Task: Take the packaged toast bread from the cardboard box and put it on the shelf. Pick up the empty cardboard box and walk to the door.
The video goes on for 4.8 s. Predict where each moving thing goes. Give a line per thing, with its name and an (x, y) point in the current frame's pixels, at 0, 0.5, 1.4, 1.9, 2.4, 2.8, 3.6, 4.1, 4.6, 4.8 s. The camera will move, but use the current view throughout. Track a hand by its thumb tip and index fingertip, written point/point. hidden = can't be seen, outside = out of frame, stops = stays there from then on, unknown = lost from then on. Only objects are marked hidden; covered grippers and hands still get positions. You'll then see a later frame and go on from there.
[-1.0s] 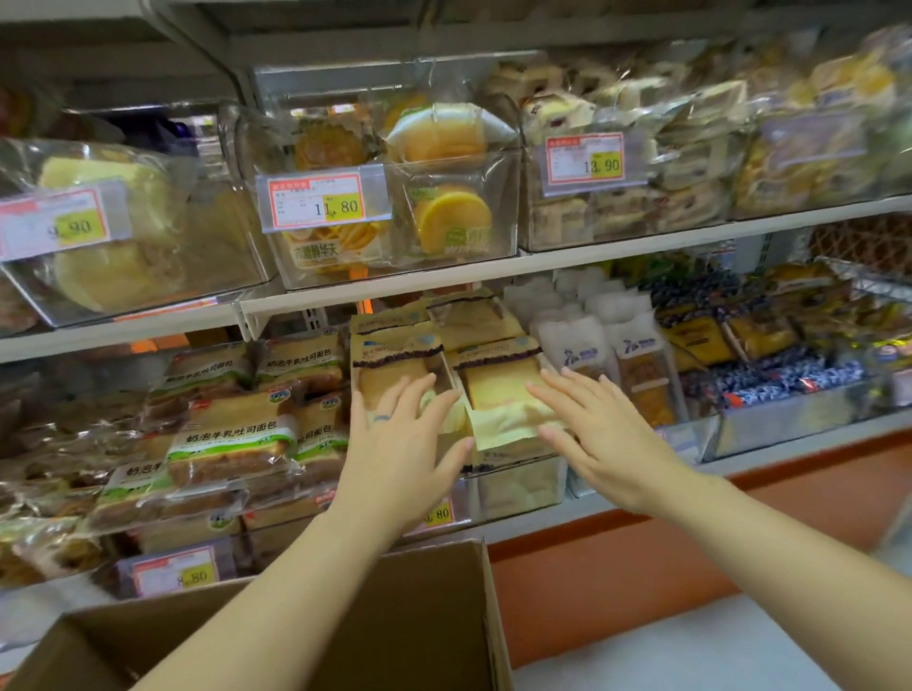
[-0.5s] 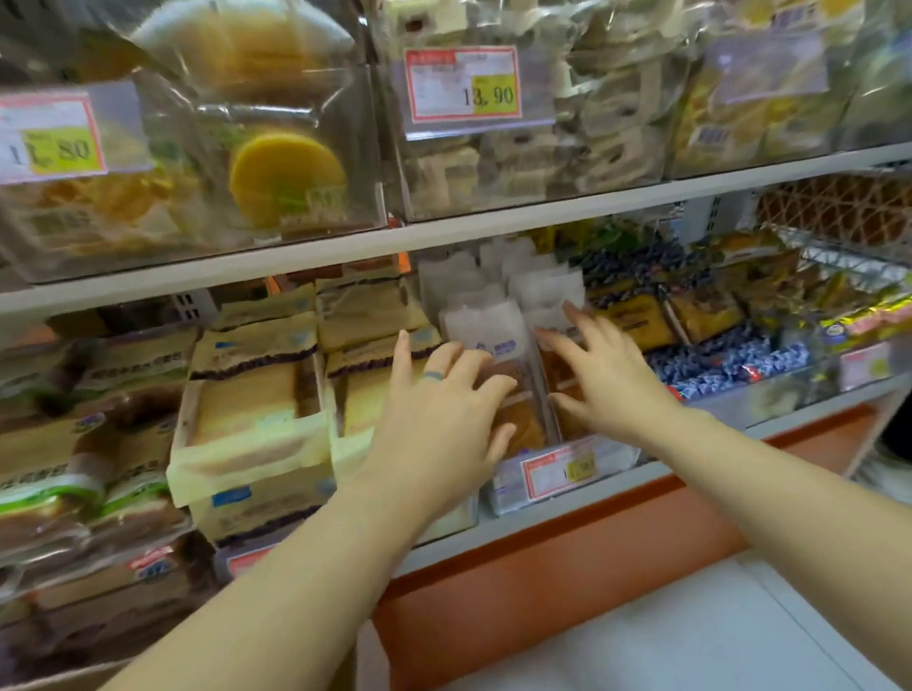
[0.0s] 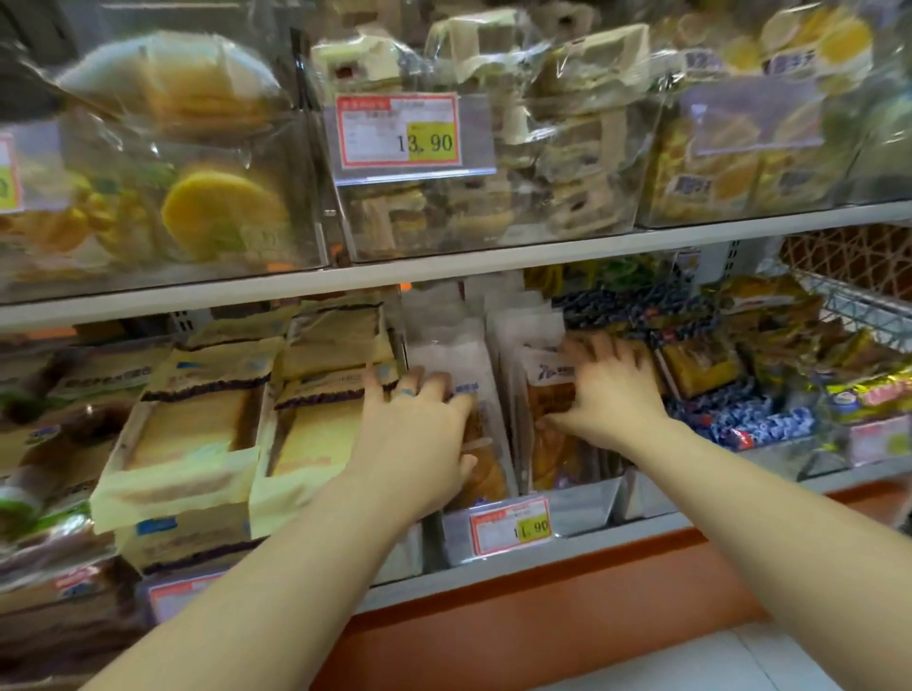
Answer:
left hand: (484, 439)/(480, 371) (461, 436)/(443, 325) (465, 429)/(461, 340) (447, 404)/(468, 324) (489, 426)/(507, 361) (501, 411)/(520, 357) outside outside outside/(82, 677) outside
right hand: (535, 416)/(556, 333) (500, 484)/(512, 411) (483, 450)/(515, 415) (480, 476)/(447, 447) (537, 443)/(507, 411) (535, 417)/(509, 384) outside outside (160, 674)/(178, 636) (189, 654)/(177, 634)

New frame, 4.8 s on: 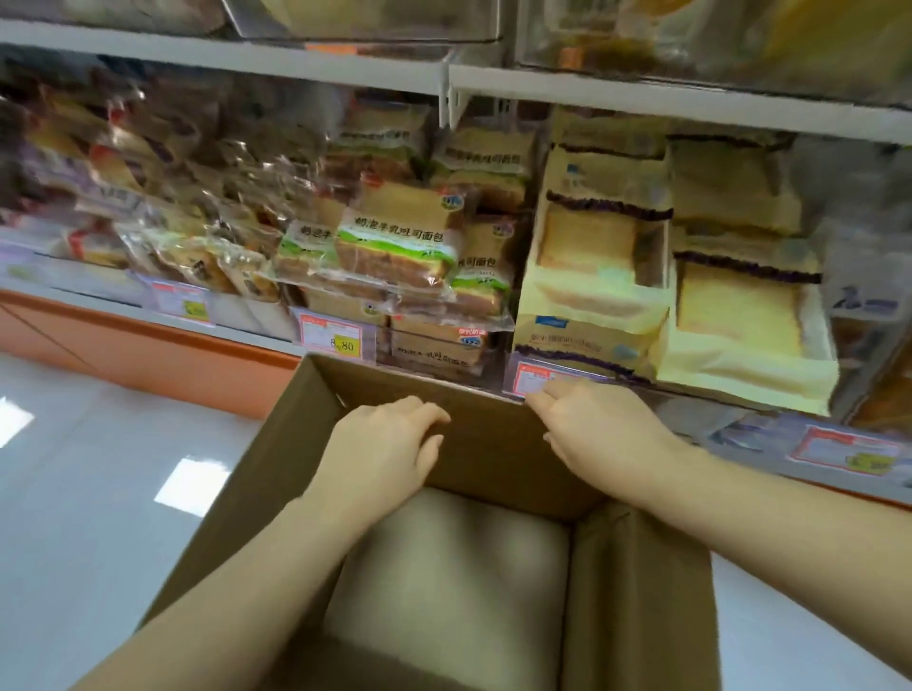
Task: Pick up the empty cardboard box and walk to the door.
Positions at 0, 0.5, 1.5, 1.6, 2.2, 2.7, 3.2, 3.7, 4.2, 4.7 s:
open brown cardboard box: (456, 556) (412, 610) hidden hidden hidden hidden hidden hidden hidden hidden
left hand: (441, 433)/(447, 417) (181, 588)/(199, 578) unknown
right hand: (546, 420)/(530, 400) (513, 428)/(496, 413) unknown

